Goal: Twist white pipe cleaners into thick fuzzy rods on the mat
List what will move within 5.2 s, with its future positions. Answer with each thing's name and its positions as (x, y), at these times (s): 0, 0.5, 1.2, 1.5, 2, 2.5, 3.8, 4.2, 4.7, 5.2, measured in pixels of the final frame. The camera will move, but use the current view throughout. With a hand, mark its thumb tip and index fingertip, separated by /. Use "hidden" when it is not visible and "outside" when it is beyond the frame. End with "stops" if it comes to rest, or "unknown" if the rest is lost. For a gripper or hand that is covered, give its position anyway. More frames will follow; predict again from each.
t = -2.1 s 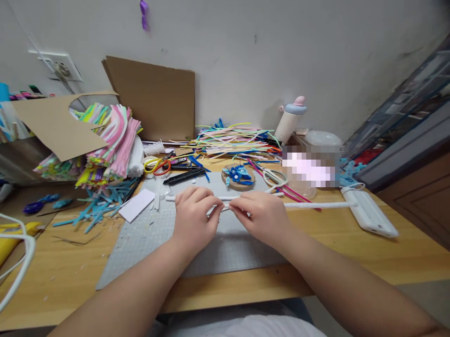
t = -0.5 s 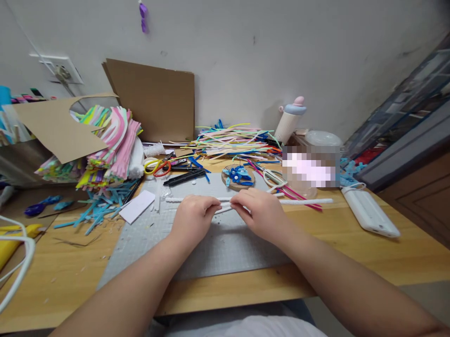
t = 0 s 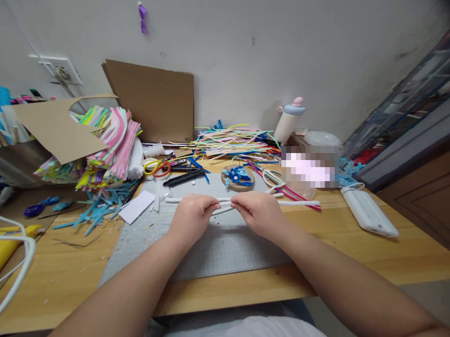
thick white pipe cleaner rod with wire core: (250, 203) (249, 205) (249, 204) (257, 212) (256, 197) (268, 182) (269, 175) (270, 173) (270, 174) (259, 175)
left hand: (219, 205)/(221, 206) (219, 207)/(220, 211) (213, 203)/(217, 200) (219, 209)/(224, 206) (224, 211)/(222, 217) (232, 221)/(229, 234) (223, 211)/(226, 215) (228, 212)/(228, 210) (226, 206)/(223, 213) (227, 218)/(226, 222)
right hand: (234, 204)/(231, 205) (234, 207)/(231, 209) (234, 203)/(234, 206) (229, 210)/(223, 209) (232, 210)/(231, 215) (243, 218)/(231, 219) (236, 196)/(235, 199) (238, 194)/(237, 196) (234, 198)/(234, 199) (236, 200)/(234, 202)

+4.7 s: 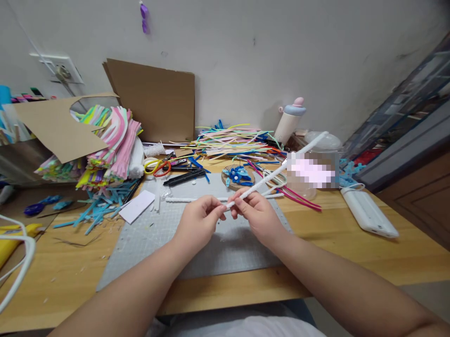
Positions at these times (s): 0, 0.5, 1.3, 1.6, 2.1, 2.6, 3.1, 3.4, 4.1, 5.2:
thick white pipe cleaner rod with wire core: (271, 174) (260, 175) (259, 203) (257, 211) (265, 264) (265, 237) (276, 245) (281, 248) (299, 196) (265, 224)
thin white pipe cleaner: (269, 192) (269, 192) (269, 192) (269, 192) (249, 198) (220, 196) (225, 212) (226, 212) (230, 205) (216, 217)
left hand: (226, 206)/(224, 213) (227, 218)/(227, 222) (214, 209)/(218, 213) (216, 211)/(217, 214) (208, 227)/(212, 236) (205, 212)/(212, 220) (208, 211)/(219, 206) (212, 211)/(220, 215) (210, 203)/(211, 208) (212, 211)/(220, 214)
right hand: (235, 198)/(235, 199) (237, 200)/(235, 201) (231, 208)/(223, 204) (228, 212)/(221, 213) (225, 215)/(220, 209) (228, 201)/(224, 203) (238, 220)/(223, 218) (238, 222)/(223, 221) (234, 208)/(228, 210) (223, 222)/(222, 230)

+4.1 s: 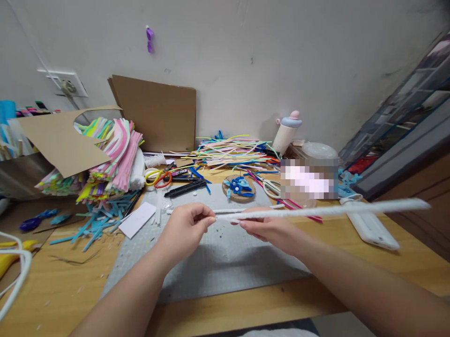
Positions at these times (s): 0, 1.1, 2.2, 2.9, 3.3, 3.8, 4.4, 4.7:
thick white pipe cleaner rod with wire core: (302, 213) (271, 241) (257, 223) (267, 188) (264, 179) (261, 232) (289, 203) (279, 223)
thin white pipe cleaner: (236, 222) (221, 234) (218, 213) (213, 223) (278, 231) (217, 211) (209, 222) (213, 227)
left hand: (214, 218)/(215, 223) (217, 227)/(225, 230) (215, 223)/(221, 228) (205, 207)/(208, 212) (204, 208)/(206, 210) (211, 219)/(217, 222) (201, 205)/(205, 210) (204, 214)/(211, 219)
right hand: (238, 223)/(231, 224) (227, 237)/(226, 246) (224, 205)/(223, 212) (224, 231)/(214, 233) (229, 231)/(221, 231) (223, 203)/(221, 206) (218, 231)/(210, 231) (221, 214)/(221, 221)

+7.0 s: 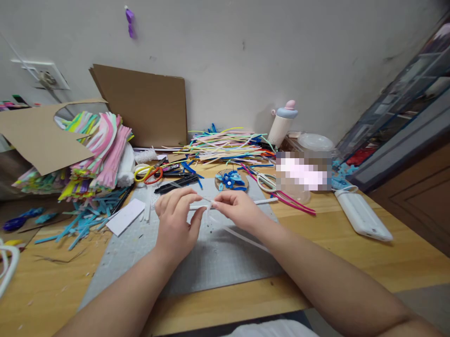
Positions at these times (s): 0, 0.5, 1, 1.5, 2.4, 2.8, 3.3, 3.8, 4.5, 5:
thick white pipe cleaner rod with wire core: (243, 213) (237, 214) (269, 211) (244, 188) (264, 178) (244, 217) (270, 219) (250, 204) (280, 198) (260, 213)
thin white pipe cleaner: (243, 238) (186, 279) (206, 208) (180, 270) (201, 216) (208, 215) (212, 206) (207, 222) (212, 208) (217, 215)
left hand: (201, 207)/(200, 201) (210, 209)/(209, 213) (202, 213)/(203, 215) (206, 217)/(210, 221) (203, 212)/(207, 211) (207, 213)/(210, 218) (208, 215)/(213, 214) (202, 217)/(203, 220) (206, 216)/(209, 216) (211, 207)/(211, 209)
right hand: (212, 204)/(213, 211) (211, 205)/(213, 211) (220, 210)/(219, 214) (220, 222)/(213, 232) (225, 205)/(215, 210) (217, 218)/(212, 222) (222, 204)/(213, 201) (219, 227)/(218, 230) (225, 200)/(215, 200) (228, 228)/(228, 231)

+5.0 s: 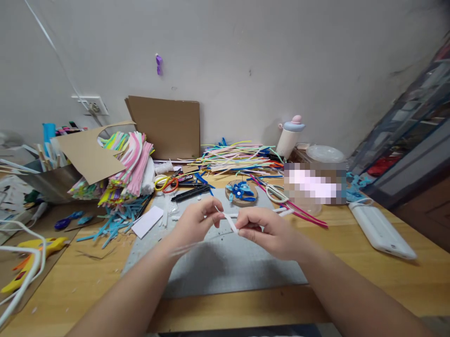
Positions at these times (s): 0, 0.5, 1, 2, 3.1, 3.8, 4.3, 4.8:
thick white pipe cleaner rod with wire core: (267, 220) (292, 216) (273, 217) (278, 219) (280, 221) (292, 219) (279, 223) (295, 220)
thin white pipe cleaner: (229, 221) (236, 222) (227, 221) (222, 219) (223, 227) (237, 226) (228, 230) (234, 227)
left hand: (224, 213)/(224, 215) (229, 231)/(233, 235) (222, 208)/(216, 209) (214, 206)/(213, 210) (217, 213)/(217, 218) (231, 240)/(232, 240) (225, 223)/(224, 230) (229, 243)/(227, 245)
right hand: (239, 232)/(239, 234) (245, 209)/(235, 206) (242, 236)/(236, 240) (242, 234)/(235, 236) (237, 240)/(234, 246) (244, 216)/(237, 218) (238, 242)/(233, 241) (245, 218)/(237, 218)

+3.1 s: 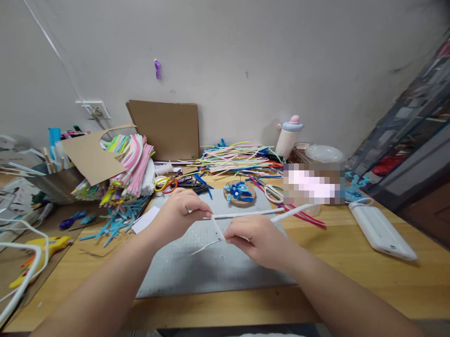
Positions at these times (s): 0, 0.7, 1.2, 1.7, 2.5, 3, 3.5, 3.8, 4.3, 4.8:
thick white pipe cleaner rod with wire core: (273, 220) (286, 218) (271, 223) (288, 220) (288, 222) (268, 222) (287, 222) (271, 220) (286, 223) (268, 220)
thin white pipe cleaner: (217, 227) (231, 225) (223, 230) (228, 227) (232, 229) (219, 235) (232, 231) (217, 229) (232, 231) (221, 237)
left hand: (211, 213)/(212, 218) (225, 239)/(226, 239) (221, 222)/(219, 229) (222, 242)/(221, 244) (229, 248)/(222, 252) (213, 224)/(213, 229) (230, 248)/(220, 252) (209, 216)/(208, 222) (228, 248)/(225, 256) (213, 223)/(213, 233)
right hand: (231, 239)/(228, 245) (239, 216)/(232, 217) (231, 241)/(226, 240) (240, 218)/(232, 218) (239, 217)/(231, 214) (233, 248)/(225, 249) (239, 220)/(228, 216) (235, 241)/(225, 244) (239, 218)/(229, 213) (237, 246)/(229, 252)

